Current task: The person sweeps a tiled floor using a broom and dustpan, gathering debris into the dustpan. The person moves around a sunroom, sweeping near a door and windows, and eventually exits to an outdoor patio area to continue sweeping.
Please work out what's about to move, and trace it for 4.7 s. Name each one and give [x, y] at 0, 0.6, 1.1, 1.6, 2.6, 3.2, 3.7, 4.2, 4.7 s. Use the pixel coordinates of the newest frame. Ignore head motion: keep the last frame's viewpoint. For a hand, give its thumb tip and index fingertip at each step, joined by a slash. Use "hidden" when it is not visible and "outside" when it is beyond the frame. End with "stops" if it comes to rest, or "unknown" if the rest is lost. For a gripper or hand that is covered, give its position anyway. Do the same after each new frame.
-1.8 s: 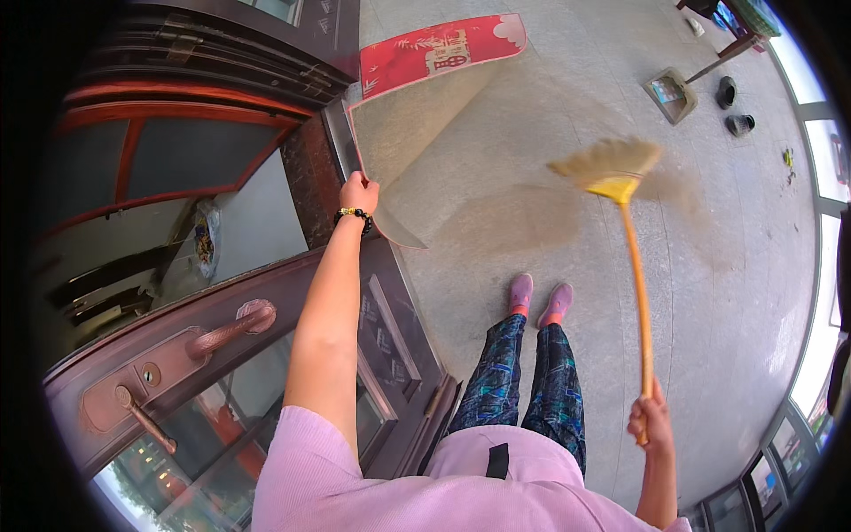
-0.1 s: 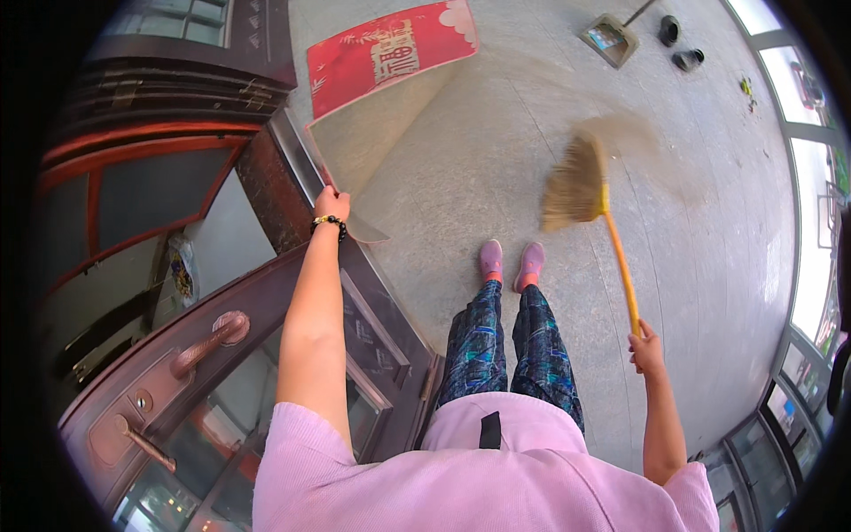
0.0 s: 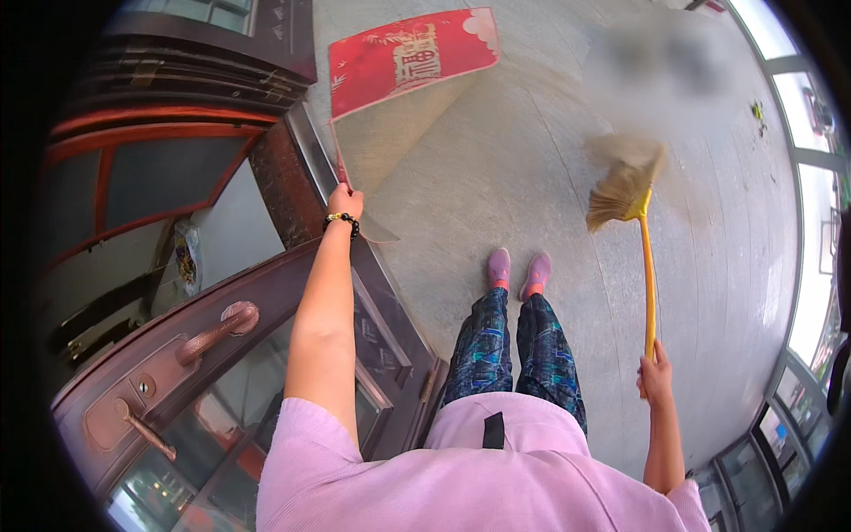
straw broom with yellow handle: [645, 233] [400, 221] [460, 100] [394, 81] [397, 114] [426, 66] [455, 34] [567, 80] [613, 114]
red doormat with gold pattern: [392, 109] [334, 85] [284, 57] [307, 73] [246, 107] [265, 95] [304, 86] [318, 81] [334, 72]
left hand: [351, 195]/[345, 195] [309, 212]/[305, 217] [327, 255]/[320, 253] [299, 250]/[299, 247] [206, 211]/[207, 210] [205, 214]/[206, 209] [221, 216]/[224, 209] [262, 227]/[262, 220] [319, 221]/[317, 219]
right hand: [643, 358]/[653, 339] [513, 265]/[504, 255] [501, 121]/[498, 119] [424, 97]/[424, 97] [515, 209]/[509, 183] [496, 107]/[493, 107] [524, 134]/[521, 119] [613, 157]/[609, 158] [674, 268]/[669, 249]

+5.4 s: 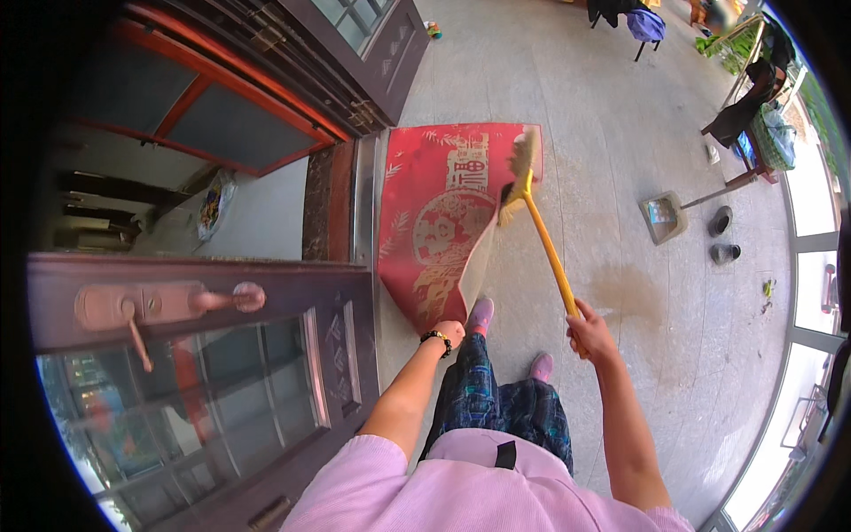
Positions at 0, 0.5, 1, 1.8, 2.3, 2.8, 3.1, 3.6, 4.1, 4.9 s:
straw broom with yellow handle: [536, 215] [597, 324] [619, 326] [634, 321] [633, 316] [611, 307] [625, 312] [650, 321] [642, 303] [690, 334]
red doormat with gold pattern: [449, 223] [468, 226] stops
left hand: [458, 332]/[458, 332] [431, 445]/[431, 449] [452, 429]/[455, 429] [440, 442]/[441, 441] [443, 424]/[445, 422] [438, 448]/[440, 447] [426, 426]/[428, 425] [433, 430]/[435, 428] [431, 389]/[431, 389] [449, 393]/[446, 392]
right hand: [571, 322]/[575, 304] [614, 428]/[622, 408] [628, 418]/[633, 401] [640, 423]/[643, 404] [646, 415]/[650, 396] [638, 399]/[639, 382] [640, 408]/[640, 393] [646, 417]/[650, 400] [630, 399]/[632, 382] [663, 437]/[667, 421]

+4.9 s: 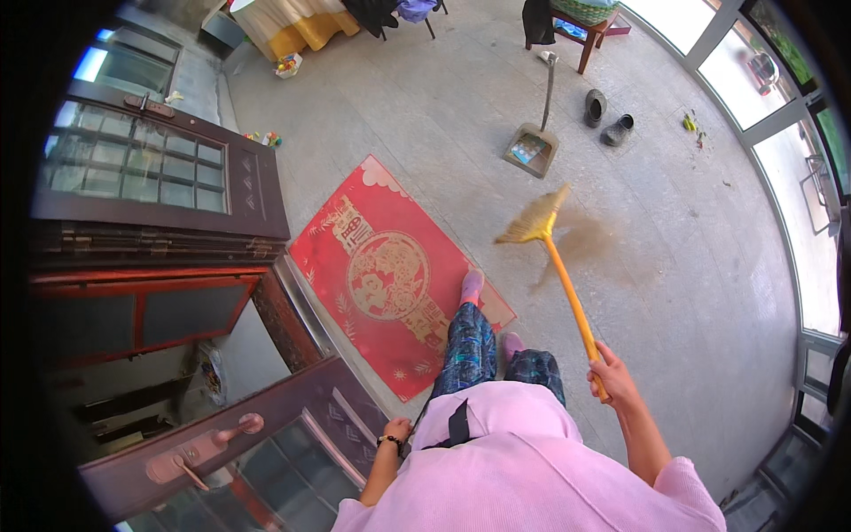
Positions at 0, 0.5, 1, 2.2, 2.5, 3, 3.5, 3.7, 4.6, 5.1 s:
straw broom with yellow handle: [555, 255] [403, 163] [515, 195] [622, 209] [605, 183] [577, 285] [572, 253] [624, 216] [695, 339] [687, 270]
long-handled grey dustpan: [532, 150] [532, 150] [532, 150] [532, 150] [532, 150] [528, 151] [527, 151] [524, 149] [529, 167] [521, 190]
left hand: [409, 420]/[410, 420] [366, 353]/[370, 353] [370, 307]/[373, 310] [490, 132]/[487, 132] [541, 66]/[557, 58] [540, 74]/[539, 77] [512, 62]/[511, 64] [501, 65]/[499, 68] [509, 105]/[502, 99] [496, 155]/[494, 150]
right hand: [591, 363]/[596, 342] [426, 213]/[429, 208] [511, 303]/[528, 290] [596, 308]/[602, 303] [572, 254]/[579, 257] [442, 278]/[461, 294] [548, 229]/[546, 231] [592, 188]/[591, 198] [657, 335]/[660, 339] [651, 303]/[655, 299]

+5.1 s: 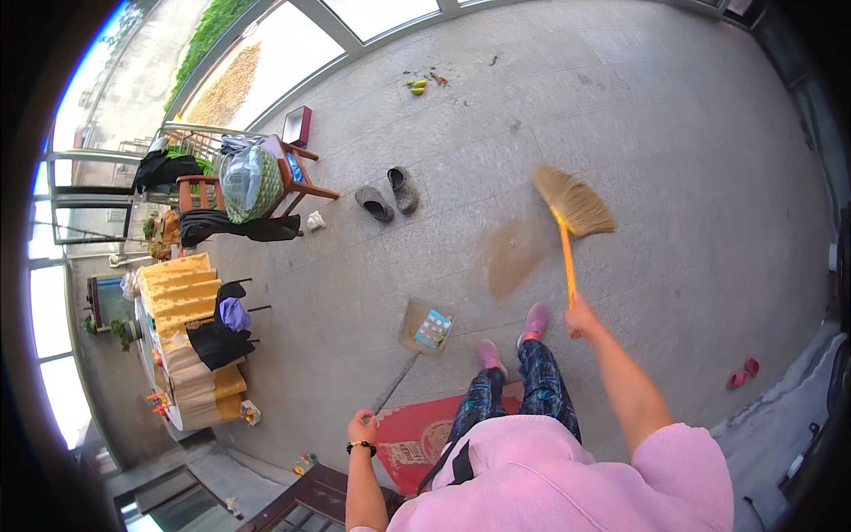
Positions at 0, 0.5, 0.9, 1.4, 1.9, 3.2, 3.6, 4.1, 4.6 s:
straw broom with yellow handle: [565, 234] [652, 243] [688, 223] [646, 163] [684, 94] [397, 21] [428, 13] [481, 18] [459, 10]
long-handled grey dustpan: [427, 329] [475, 340] [483, 322] [506, 277] [523, 203] [520, 161] [531, 148] [522, 150] [519, 155]
left hand: [375, 417]/[370, 414] [423, 413]/[418, 411] [445, 414]/[440, 413] [484, 348]/[480, 349] [502, 241]/[496, 244] [569, 140]/[565, 143] [576, 135]/[574, 140] [570, 138]/[560, 146] [571, 140]/[570, 146]
right hand: [574, 313]/[575, 296] [673, 361]/[682, 333] [675, 277]/[675, 271] [712, 250]/[701, 235] [695, 141]/[693, 136] [451, 5]/[442, 9] outside/[472, 1] outside outside

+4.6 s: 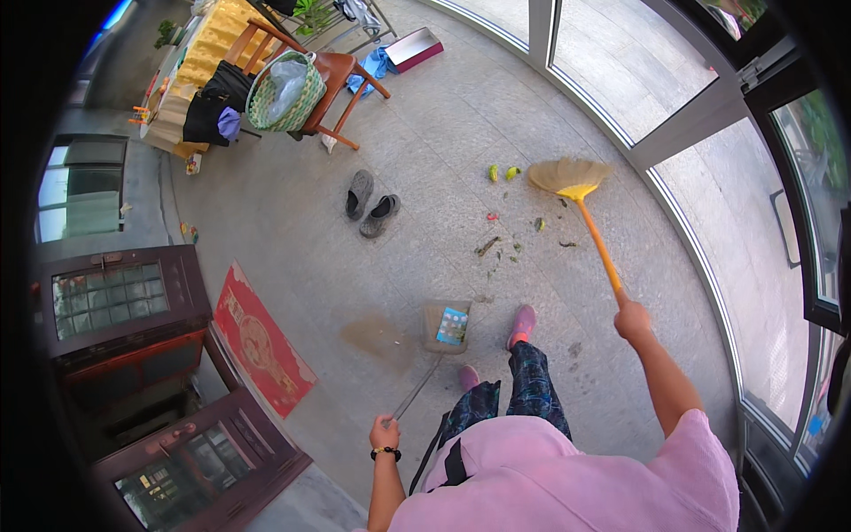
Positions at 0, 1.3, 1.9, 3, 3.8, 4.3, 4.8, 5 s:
straw broom with yellow handle: [585, 213] [532, 279] [569, 265] [599, 223] [483, 321] [440, 357] [437, 375] [409, 394]
long-handled grey dustpan: [447, 326] [448, 338] [445, 337] [443, 339] [416, 359] [384, 413] [411, 423] [418, 428]
left hand: [394, 421]/[390, 420] [399, 425]/[396, 424] [388, 423]/[385, 421] [392, 434]/[388, 429] [374, 442]/[370, 439] [380, 467]/[378, 465] [402, 484]/[400, 484] [409, 482]/[407, 483]
right hand: [625, 312]/[624, 289] [623, 381]/[618, 357] [580, 343]/[582, 331] [623, 290]/[623, 281] [493, 391]/[500, 371] [511, 451]/[520, 426] [467, 425]/[464, 406] [459, 435]/[457, 414]

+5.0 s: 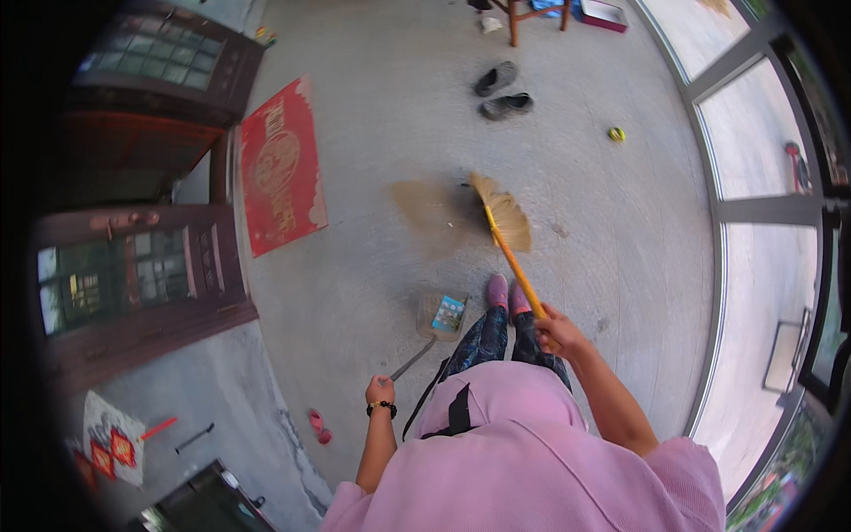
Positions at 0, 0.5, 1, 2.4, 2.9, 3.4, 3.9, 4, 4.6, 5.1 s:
straw broom with yellow handle: [503, 245] [545, 186] [443, 231] [426, 198] [395, 244] [404, 183] [435, 159] [441, 173] [479, 223] [439, 197]
long-handled grey dustpan: [441, 317] [435, 307] [428, 312] [486, 295] [484, 300] [482, 292] [465, 274] [464, 278] [457, 284] [447, 264]
left hand: [388, 381]/[384, 382] [397, 392]/[394, 392] [404, 385]/[402, 384] [523, 376]/[522, 377] [547, 370]/[548, 372] [535, 344]/[533, 347] [505, 309]/[505, 313] [500, 312]/[500, 316] [495, 313]/[485, 325] [497, 258]/[494, 260]
right hand: [537, 324]/[539, 299] [577, 276]/[580, 253] [507, 295]/[509, 272] [527, 146]/[508, 147] [451, 185]/[438, 194] [475, 84]/[461, 91] [502, 131]/[494, 133] [517, 143]/[504, 144] [576, 129]/[556, 135] [550, 167]/[536, 159]

